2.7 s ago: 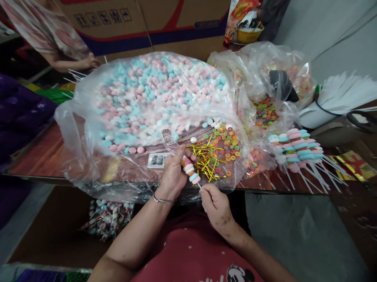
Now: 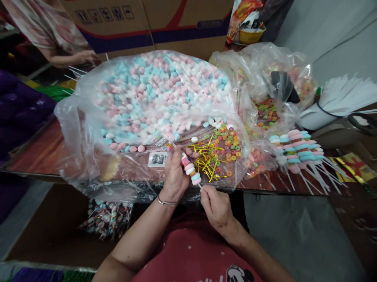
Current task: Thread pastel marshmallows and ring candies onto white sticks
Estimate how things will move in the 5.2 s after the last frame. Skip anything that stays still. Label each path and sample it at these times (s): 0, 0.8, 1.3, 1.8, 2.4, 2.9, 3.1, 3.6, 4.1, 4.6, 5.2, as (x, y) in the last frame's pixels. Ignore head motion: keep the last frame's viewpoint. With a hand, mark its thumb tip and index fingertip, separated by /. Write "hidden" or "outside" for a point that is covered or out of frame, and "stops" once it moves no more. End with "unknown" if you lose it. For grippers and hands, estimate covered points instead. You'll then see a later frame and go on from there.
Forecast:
clear printed candy wrapper: (178, 154) (181, 151) (179, 156) (184, 154) (180, 158) (182, 158) (185, 152) (180, 158) (183, 161) (184, 154) (174, 153)
left hand: (182, 144)/(184, 149) (174, 144)/(186, 141) (179, 143)/(188, 149) (176, 147)/(187, 142) (180, 143)/(188, 147) (183, 148)/(193, 151) (185, 149)/(195, 151) (183, 147)/(189, 152) (193, 153)/(190, 153) (200, 158)/(198, 154) (181, 145)/(185, 148)
right hand: (204, 191)/(199, 195) (207, 185)/(208, 194) (211, 186)/(207, 188) (207, 185)/(209, 194) (207, 186)/(208, 194) (203, 186)/(203, 194) (203, 185)/(202, 193) (207, 186)/(204, 192) (204, 190)/(200, 195) (203, 185)/(199, 192) (204, 190)/(200, 198)

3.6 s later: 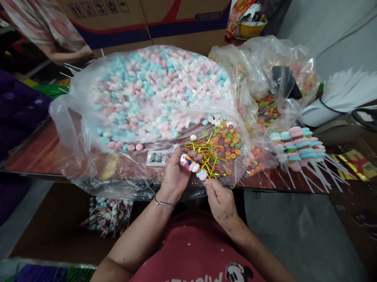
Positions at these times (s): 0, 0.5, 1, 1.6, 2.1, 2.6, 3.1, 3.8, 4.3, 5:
pastel marshmallow skewer: (194, 168) (193, 171) (195, 167) (191, 171) (192, 170) (198, 167) (193, 168) (195, 163) (187, 162) (190, 157)
clear printed candy wrapper: (178, 157) (181, 159) (182, 153) (172, 151) (175, 149) (177, 151) (183, 151) (189, 156) (179, 156) (189, 155)
left hand: (181, 145)/(187, 150) (191, 151)/(188, 152) (199, 157)/(196, 152) (179, 143)/(183, 146) (180, 145)/(186, 149) (188, 151)/(191, 152) (188, 149)/(192, 149) (198, 147)/(194, 145) (184, 139)/(182, 148) (198, 148)/(195, 152)
right hand: (206, 184)/(204, 191) (203, 188)/(199, 193) (202, 184)/(198, 190) (203, 189)/(199, 196) (204, 190)/(199, 194) (208, 182)/(204, 190) (204, 187)/(200, 195) (204, 180)/(199, 182) (208, 186)/(201, 184) (202, 179)/(200, 190)

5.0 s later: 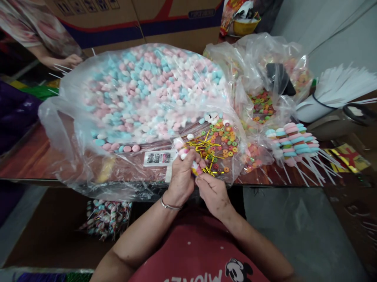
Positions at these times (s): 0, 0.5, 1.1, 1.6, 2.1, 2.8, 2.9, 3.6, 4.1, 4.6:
pastel marshmallow skewer: (188, 157) (178, 154) (173, 145) (185, 155) (186, 160) (188, 166) (187, 167) (198, 176) (193, 179) (194, 178)
clear printed candy wrapper: (187, 155) (178, 154) (173, 145) (185, 155) (186, 160) (188, 166) (187, 167) (198, 176) (193, 179) (194, 178)
gold twist tie: hidden hidden hidden hidden hidden hidden hidden (212, 162) (202, 163) (202, 162)
left hand: (195, 148)/(193, 152) (183, 140)/(182, 142) (198, 153)/(205, 158) (215, 192)/(215, 198) (203, 188)/(207, 190) (196, 169)/(199, 174) (194, 163)/(196, 169) (212, 165)/(207, 170) (204, 162)/(195, 159) (204, 162)/(198, 163)
right hand: (200, 178)/(199, 189) (203, 178)/(200, 181) (207, 169)/(201, 169) (201, 166)/(201, 172) (203, 188)/(202, 192) (219, 151)/(216, 161) (218, 152)/(217, 157) (206, 159)/(205, 161) (204, 162)/(204, 172) (205, 161)/(205, 167)

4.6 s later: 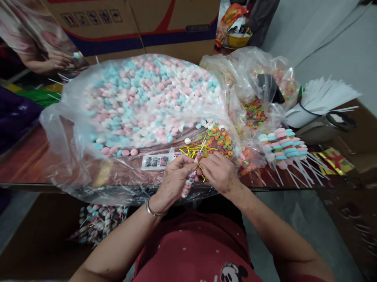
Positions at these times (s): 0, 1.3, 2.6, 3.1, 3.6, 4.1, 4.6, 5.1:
pastel marshmallow skewer: (190, 180) (186, 152) hidden hidden hidden hidden hidden hidden
clear printed candy wrapper: (190, 180) (186, 152) hidden hidden hidden hidden hidden hidden
pastel marshmallow skewer: hidden hidden hidden hidden hidden hidden (302, 153) (293, 155)
clear printed candy wrapper: hidden hidden (161, 161) (172, 161) (172, 158) (184, 164) (194, 167) (192, 179)
gold twist tie: (197, 164) (184, 174) hidden hidden hidden hidden hidden hidden
left hand: (200, 165)/(194, 166) (168, 141)/(190, 164) unknown
right hand: (201, 164)/(200, 170) (191, 164)/(189, 170) (180, 156)/(179, 158) (182, 154)/(181, 155) (184, 154)/(184, 158) (194, 159)/(197, 168) (206, 165)/(208, 171) (296, 157)/(297, 157)

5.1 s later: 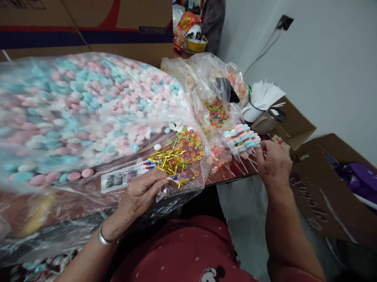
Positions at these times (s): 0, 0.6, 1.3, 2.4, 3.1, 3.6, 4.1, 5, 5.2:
pastel marshmallow skewer: (249, 145) (202, 162) (186, 174) (186, 180) (189, 176) (188, 175) (184, 183) (176, 188) (172, 194)
clear printed candy wrapper: (165, 186) (154, 187) (157, 190) (160, 195) (158, 193) (159, 191) (162, 196) (162, 204) (162, 207)
left hand: (168, 181)/(171, 183) (159, 180)/(161, 182) (158, 185)/(158, 192) (160, 191)/(157, 195) (158, 190)/(157, 194) (158, 189)/(157, 196) (162, 191)/(157, 199) (170, 198)/(174, 196) (176, 200)/(177, 193)
right hand: (252, 146)/(252, 146) (228, 161)/(220, 156) (213, 165)/(204, 165) (210, 169)/(205, 169) (213, 168)/(209, 168) (214, 169)/(207, 168) (211, 174)/(205, 175) (199, 176)/(194, 177) (195, 182)/(194, 185)

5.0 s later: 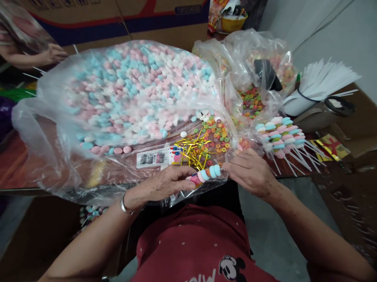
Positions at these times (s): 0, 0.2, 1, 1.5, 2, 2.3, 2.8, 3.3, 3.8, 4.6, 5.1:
pastel marshmallow skewer: (203, 176) (198, 181) (195, 185) (191, 191) (192, 181) (190, 186) (183, 207) (178, 208) (180, 183) (186, 183) (184, 182)
clear printed candy wrapper: (186, 189) (185, 192) (194, 186) (188, 196) (192, 181) (189, 188) (181, 209) (175, 210) (180, 183) (186, 183) (184, 182)
left hand: (196, 185)/(198, 184) (200, 188)/(200, 181) (208, 194)/(200, 186) (202, 169)/(201, 179) (193, 166)/(195, 171) (193, 174)/(193, 175) (197, 194)/(199, 201) (199, 193)/(191, 207) (184, 180)/(187, 185) (194, 166)/(192, 170) (191, 166)/(188, 168)
right hand: (226, 169)/(220, 170) (221, 174)/(218, 177) (204, 184)/(207, 186) (208, 169)/(196, 156) (192, 179)/(195, 175) (196, 174)/(198, 170) (199, 188)/(192, 191) (199, 195)/(190, 192) (206, 163)/(203, 166) (199, 162)/(193, 164) (196, 167)/(194, 173)

